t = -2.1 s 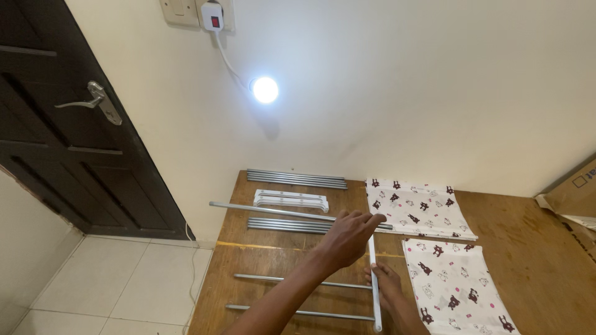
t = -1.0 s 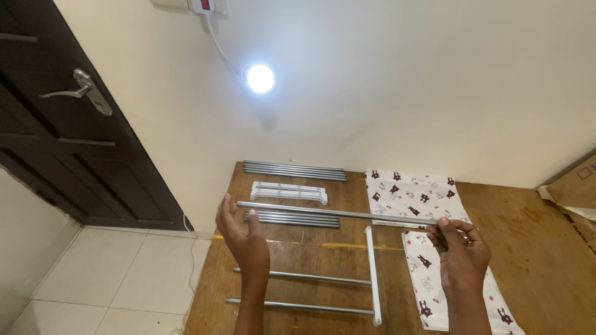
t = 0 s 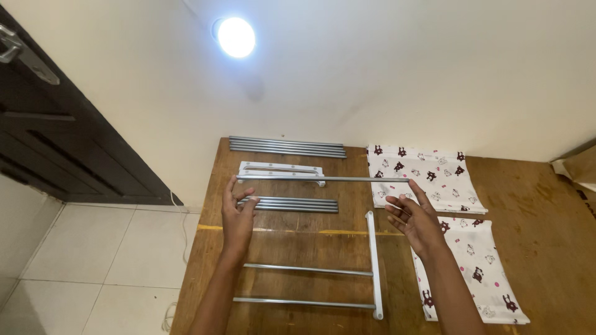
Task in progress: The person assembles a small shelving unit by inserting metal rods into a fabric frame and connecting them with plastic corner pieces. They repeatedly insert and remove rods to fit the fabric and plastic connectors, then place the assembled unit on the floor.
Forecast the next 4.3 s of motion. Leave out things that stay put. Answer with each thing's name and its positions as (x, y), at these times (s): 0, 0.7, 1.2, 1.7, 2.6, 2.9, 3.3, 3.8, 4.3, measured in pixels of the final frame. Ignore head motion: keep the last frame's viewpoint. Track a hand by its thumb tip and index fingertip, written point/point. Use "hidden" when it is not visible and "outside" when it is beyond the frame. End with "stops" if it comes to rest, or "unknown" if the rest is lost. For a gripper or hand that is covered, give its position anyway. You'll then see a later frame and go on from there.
long metal rod: (322, 179) (301, 155) (300, 154) (281, 172) stops
long metal rod: (307, 270) (307, 270) (307, 270) (307, 270) (326, 240) (293, 250) (281, 281) (296, 252) (286, 230)
long metal rod: (304, 302) hidden hidden hidden (332, 295) (304, 304) (355, 292) (287, 300) (293, 298)
white plastic connector bar: (374, 265) (374, 265) (374, 265) (374, 265) (427, 219) (411, 214) (436, 230) (360, 261) (365, 249)
left hand: (254, 200)/(234, 178) (244, 164)/(244, 155) (247, 161)/(243, 152) (242, 227)/(242, 215) (333, 240)/(335, 237) (411, 255)/(405, 251) (382, 259)/(382, 246) (362, 265)/(381, 254) (361, 259)/(378, 254)
right hand: (403, 199)/(410, 182) (359, 168)/(360, 163) (356, 170)/(359, 159) (378, 232)/(381, 218) (432, 234)/(422, 236) (418, 244)/(407, 240) (439, 248)/(431, 248) (364, 266)/(357, 269) (391, 249)/(375, 248)

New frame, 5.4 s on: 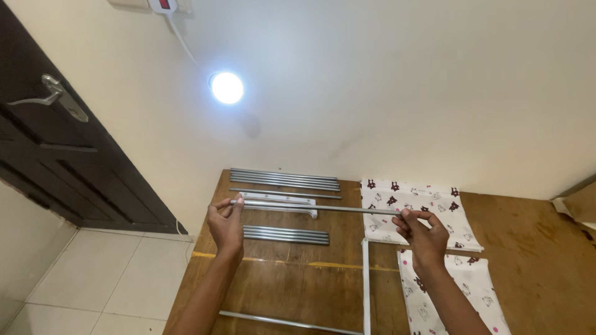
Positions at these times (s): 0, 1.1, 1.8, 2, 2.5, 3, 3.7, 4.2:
long metal rod: (317, 207) (298, 189) (278, 193) stops
long metal rod: (291, 324) hidden hidden hidden (270, 291) (291, 273) (224, 301) (256, 305)
white plastic connector bar: (366, 290) (366, 290) (366, 290) (366, 290) (373, 241) (426, 199) (380, 242) (351, 296)
left hand: (239, 199)/(231, 201) (247, 177)/(247, 177) (248, 229)/(248, 220) (287, 300)/(290, 289) (312, 298)/(308, 296) (409, 291)/(394, 273) (325, 280)/(315, 287) (324, 291)/(343, 278)
right hand: (406, 212)/(410, 213) (355, 195)/(356, 193) (368, 243)/(371, 232) (367, 280)/(374, 282) (380, 274)/(375, 265) (431, 248)/(425, 228) (387, 282)/(391, 267) (358, 303)/(362, 287)

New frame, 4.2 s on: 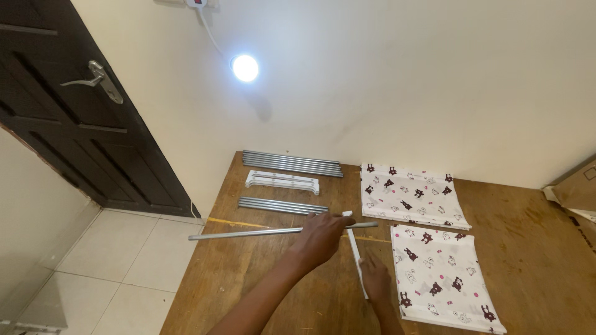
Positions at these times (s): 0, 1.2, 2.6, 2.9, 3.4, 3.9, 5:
long metal rod: (283, 231) (319, 201) (301, 167) stops
white plastic connector bar: (356, 255) (358, 252) (358, 252) (357, 254) (340, 206) (304, 204) (298, 173)
left hand: (336, 229)/(352, 221) (254, 195)/(248, 189) (247, 181)/(241, 178) (280, 213)/(273, 205) (331, 237)/(329, 229) (303, 208)/(306, 198) (264, 167)/(261, 166)
right hand: (362, 257)/(367, 246) (394, 216)/(401, 221) (355, 223)/(362, 226) (351, 248)/(362, 246) (348, 203)/(343, 203) (330, 214)/(323, 205) (333, 181)/(333, 178)

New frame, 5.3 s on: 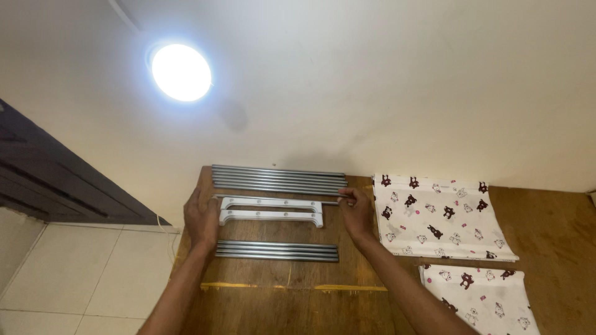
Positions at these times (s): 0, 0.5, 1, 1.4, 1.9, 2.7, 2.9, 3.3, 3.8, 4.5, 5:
left hand: (216, 197)/(198, 185) (235, 271)/(219, 239) outside unknown
right hand: (340, 199)/(340, 192) (443, 248)/(438, 215) outside/(347, 286) outside unknown

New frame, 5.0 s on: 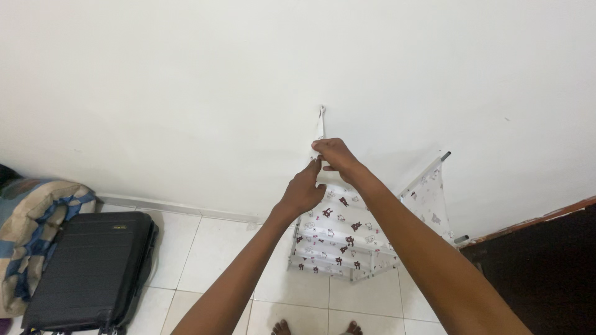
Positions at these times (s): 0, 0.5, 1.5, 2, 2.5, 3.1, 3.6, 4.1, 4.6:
white bear-print fabric panel: (319, 144) (338, 127) (383, 136) (479, 198) outside hidden hidden hidden hidden
left hand: (322, 186)/(317, 157) (344, 183)/(326, 140) (357, 116)/(361, 119) (410, 184)/(422, 146) outside unknown
right hand: (314, 145)/(312, 148) (352, 86)/(348, 83) (416, 171)/(414, 154) (556, 262)/(562, 259) outside unknown

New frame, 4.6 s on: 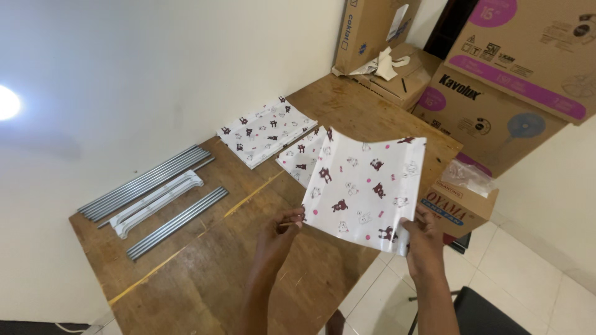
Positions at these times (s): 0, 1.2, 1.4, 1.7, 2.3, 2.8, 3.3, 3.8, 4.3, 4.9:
white bear-print fabric panel: (361, 191) (343, 149) (341, 146) (341, 146) (353, 137) (367, 147) hidden hidden hidden hidden
left hand: (300, 226)/(300, 211) (346, 187)/(335, 176) (346, 192)/(336, 180) (341, 197)/(336, 184) (333, 137)/(313, 124) (223, 220)/(172, 219) unknown
right hand: (403, 220)/(409, 203) (350, 177)/(352, 179) (347, 172)/(349, 182) (353, 168)/(353, 159) (347, 124)/(347, 111) (266, 155)/(257, 147) outside unknown

